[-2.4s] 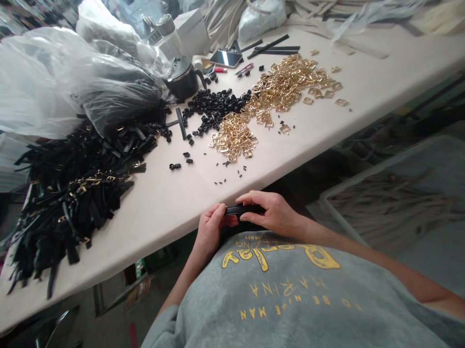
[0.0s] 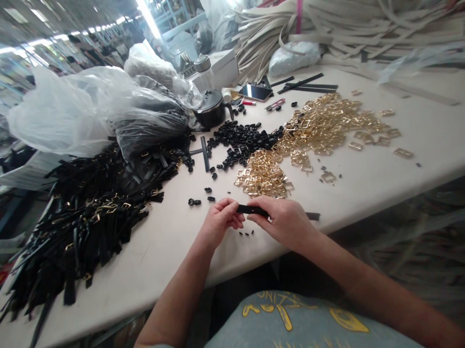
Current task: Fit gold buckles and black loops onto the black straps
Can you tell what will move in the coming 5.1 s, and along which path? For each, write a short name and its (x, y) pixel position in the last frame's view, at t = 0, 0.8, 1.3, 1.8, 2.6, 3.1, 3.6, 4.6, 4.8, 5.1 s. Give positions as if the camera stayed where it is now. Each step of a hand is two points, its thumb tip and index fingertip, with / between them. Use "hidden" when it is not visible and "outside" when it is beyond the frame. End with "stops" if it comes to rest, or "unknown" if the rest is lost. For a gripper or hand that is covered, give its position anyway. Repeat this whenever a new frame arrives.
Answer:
black strap with slot: (263, 211) (269, 247) (269, 250) (268, 253) (263, 254) (275, 226) stops
left hand: (239, 202)/(237, 210) (239, 207)/(235, 215) (240, 207)/(235, 215) (239, 207)/(235, 215) (240, 205)/(235, 213) (232, 204)/(229, 207) (235, 215)/(230, 213) (235, 219)/(233, 211) (236, 217)/(233, 209) (235, 211)/(232, 205)
right hand: (249, 214)/(248, 207) (281, 266)/(271, 258) (280, 273)/(268, 262) (279, 281)/(273, 278) (277, 287)/(264, 276) (305, 235)/(288, 227) (311, 238)/(294, 233) (306, 236)/(296, 227) (302, 236)/(299, 219) (297, 243)/(295, 221)

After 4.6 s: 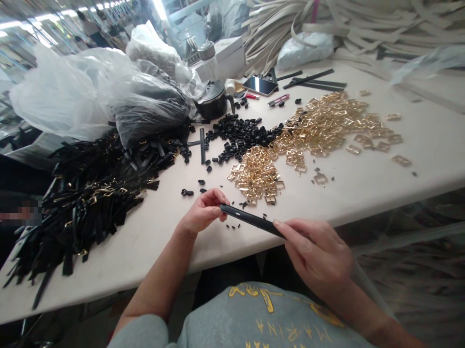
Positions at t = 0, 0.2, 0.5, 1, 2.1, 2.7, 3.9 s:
black strap with slot: (259, 222) (259, 221) (258, 224) (245, 239) (248, 233) (249, 233) (262, 217)
left hand: (221, 211)/(221, 203) (222, 209)/(221, 202) (222, 204)/(221, 198) (216, 194)/(218, 193) (217, 194)/(219, 194) (231, 200)/(229, 201) (237, 209)/(239, 202)
right hand: (287, 234)/(277, 224) (283, 233)/(280, 216) (278, 239)/(277, 218) (266, 271)/(262, 258) (259, 265)/(252, 245) (266, 246)/(250, 237) (257, 220)/(250, 210)

